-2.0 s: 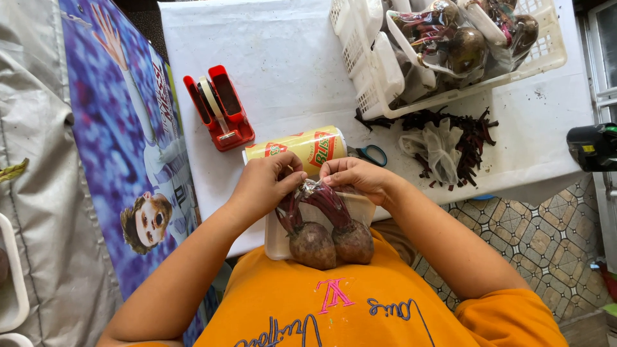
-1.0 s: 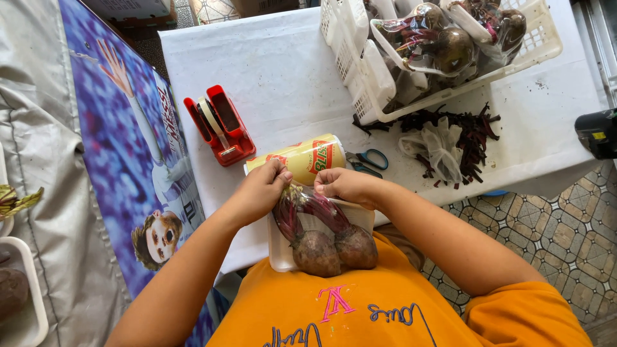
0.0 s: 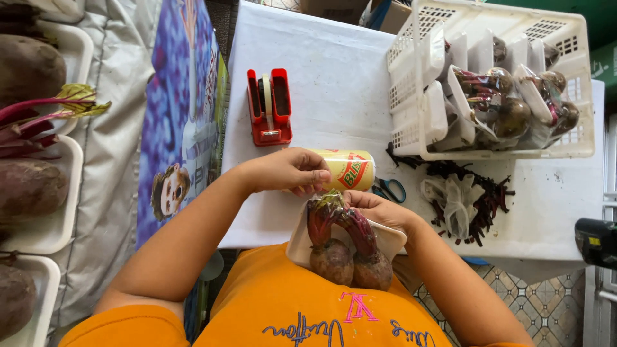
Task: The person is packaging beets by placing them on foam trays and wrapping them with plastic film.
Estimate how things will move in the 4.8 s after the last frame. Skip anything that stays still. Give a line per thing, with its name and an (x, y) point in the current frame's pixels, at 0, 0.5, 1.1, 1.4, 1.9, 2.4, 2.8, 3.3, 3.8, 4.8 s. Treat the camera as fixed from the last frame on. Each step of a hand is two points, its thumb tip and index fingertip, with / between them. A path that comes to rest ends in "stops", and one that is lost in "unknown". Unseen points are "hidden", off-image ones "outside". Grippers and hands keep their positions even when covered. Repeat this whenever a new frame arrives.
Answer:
left hand: (331, 181)/(327, 187) (316, 201)/(320, 197) (320, 189)/(319, 194) (323, 195)/(318, 194) (321, 195)/(319, 197) (333, 173)/(333, 178) (331, 174)/(329, 180) (322, 174)/(321, 179) (313, 180)/(312, 184) (314, 204)/(316, 205)
right hand: (343, 208)/(345, 215) (343, 205)/(346, 212) (344, 206)/(346, 213) (343, 208)/(345, 215) (345, 207)/(345, 213) (347, 203)/(347, 210) (348, 200)/(347, 204) (357, 188)/(356, 190) (338, 207)/(342, 212) (342, 213)/(343, 219)

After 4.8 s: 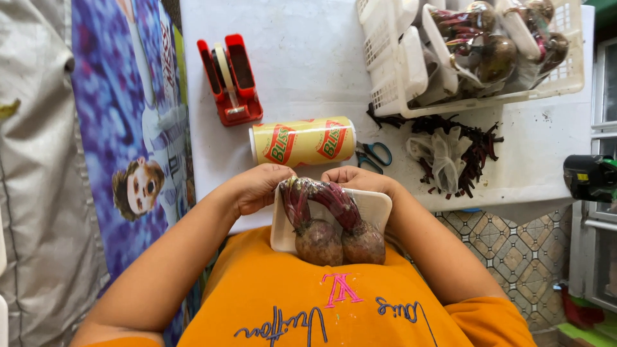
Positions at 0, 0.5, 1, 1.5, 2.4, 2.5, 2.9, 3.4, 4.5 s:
white foam tray with two beets in plastic film: (330, 222) (329, 221) (327, 215) (300, 196) (268, 179) (268, 172) (298, 157) (306, 155) (314, 159)
yellow roll of plastic film: (303, 142) (303, 142) (303, 142) (300, 140) (346, 53) stops
left hand: (295, 181)/(297, 182) (303, 182)/(311, 176) (275, 173)/(306, 169) (232, 170)/(268, 165) (203, 159)/(225, 164) (208, 160)/(230, 158) (320, 203)/(320, 165) (325, 187)/(334, 173) (326, 198)/(342, 177)
right hand: (323, 187)/(326, 194) (336, 193)/(331, 191) (334, 187)/(334, 181) (335, 132)/(353, 117) (339, 85)/(336, 67) (323, 121)/(327, 114) (327, 126)/(306, 133) (316, 144)/(315, 130) (344, 195)/(345, 189)

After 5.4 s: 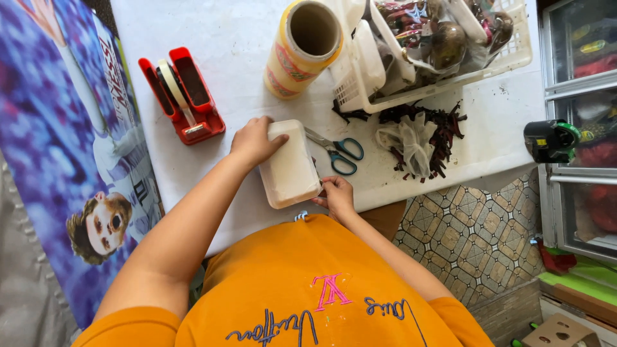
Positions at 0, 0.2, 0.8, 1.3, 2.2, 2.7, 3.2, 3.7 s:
white foam tray with two beets in plastic film: (288, 164) (276, 168) (252, 204) (253, 205) (251, 203) (253, 202) (255, 204) (259, 199)
left hand: (284, 138)/(268, 124) (255, 162)/(235, 156) (238, 192)/(221, 174) (277, 178)/(274, 175) (273, 181)/(272, 180) (274, 186)/(275, 185) (275, 179)/(273, 181) (277, 174)/(275, 175)
right hand: (325, 185)/(323, 180) (322, 154)/(317, 152) (289, 166)/(283, 167) (293, 172)/(289, 173) (285, 170)/(285, 173) (298, 176)/(296, 179) (288, 177)/(290, 170) (294, 176)/(290, 176)

